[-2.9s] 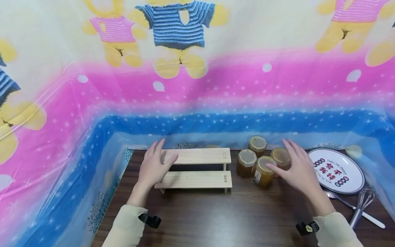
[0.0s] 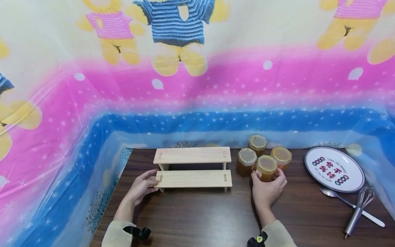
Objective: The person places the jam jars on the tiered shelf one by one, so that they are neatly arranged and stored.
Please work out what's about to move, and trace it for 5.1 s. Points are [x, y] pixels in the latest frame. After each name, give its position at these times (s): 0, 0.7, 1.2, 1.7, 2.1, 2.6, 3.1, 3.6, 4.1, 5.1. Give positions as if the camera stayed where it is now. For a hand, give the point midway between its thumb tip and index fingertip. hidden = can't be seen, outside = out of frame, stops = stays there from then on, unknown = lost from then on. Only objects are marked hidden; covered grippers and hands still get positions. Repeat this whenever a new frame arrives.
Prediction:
golden jam jar with white label: [266, 169] [268, 172] [274, 167] [261, 154] [243, 148] [224, 142] [207, 142] [192, 141] [179, 143] [174, 143]
right hand: [259, 166] [260, 169] [267, 165] [256, 154] [238, 146] [219, 140] [202, 140] [187, 140] [176, 141] [171, 141]

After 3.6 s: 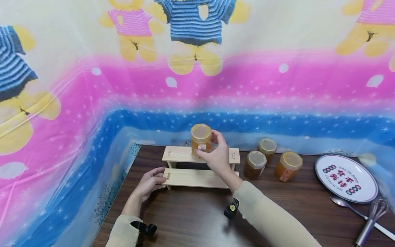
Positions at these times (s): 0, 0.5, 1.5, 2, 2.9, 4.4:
golden jam jar with white label: [201, 141] [188, 142] [183, 141] stops
right hand: [198, 139] [186, 140] [181, 139] [184, 140] [214, 143] [251, 157]

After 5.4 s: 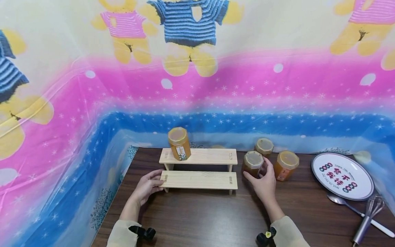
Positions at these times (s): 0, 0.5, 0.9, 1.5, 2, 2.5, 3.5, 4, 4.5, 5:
dark brown jam jar: [252, 165] [252, 164] [253, 164] [254, 162] [256, 153] [247, 147] [221, 144] [217, 145] stops
right hand: [247, 162] [246, 163] [246, 162] [247, 160] [250, 151] [241, 145] [216, 142] [212, 142] [211, 142] [219, 143]

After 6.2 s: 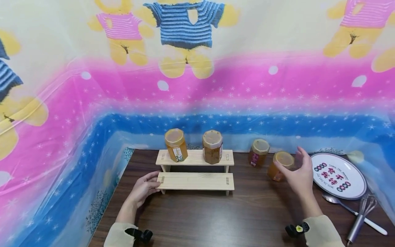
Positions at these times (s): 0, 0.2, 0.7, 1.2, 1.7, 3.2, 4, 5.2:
orange jam jar with red label: [281, 166] [281, 166] [281, 167] [281, 167] [281, 167] [223, 175] [194, 173] [183, 172]
right hand: [279, 152] [279, 158] [275, 163] [276, 164] [276, 164] [221, 172] [192, 170] [181, 169]

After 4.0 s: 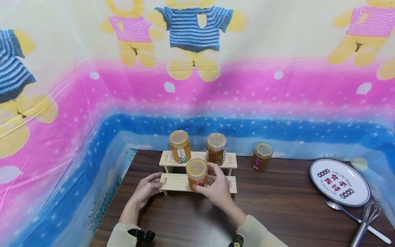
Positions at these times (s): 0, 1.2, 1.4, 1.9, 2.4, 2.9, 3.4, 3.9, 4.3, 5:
orange jam jar with red label: [197, 174] [186, 173] stops
right hand: [195, 172] [184, 170] [184, 171] [184, 171] [192, 173] [209, 175] [236, 172] [255, 164] [260, 159] [257, 155]

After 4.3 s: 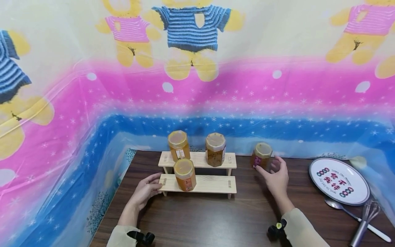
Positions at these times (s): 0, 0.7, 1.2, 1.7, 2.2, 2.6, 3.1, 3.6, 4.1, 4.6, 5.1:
jam jar with purple label: [261, 157] [261, 156] [261, 156] [261, 157] [261, 158] [260, 162] [250, 169] [232, 175] [218, 176] [211, 176] [207, 176]
right hand: [260, 159] [256, 155] [256, 154] [256, 154] [256, 155] [254, 159] [245, 167] [228, 172] [214, 173] [208, 174] [204, 173]

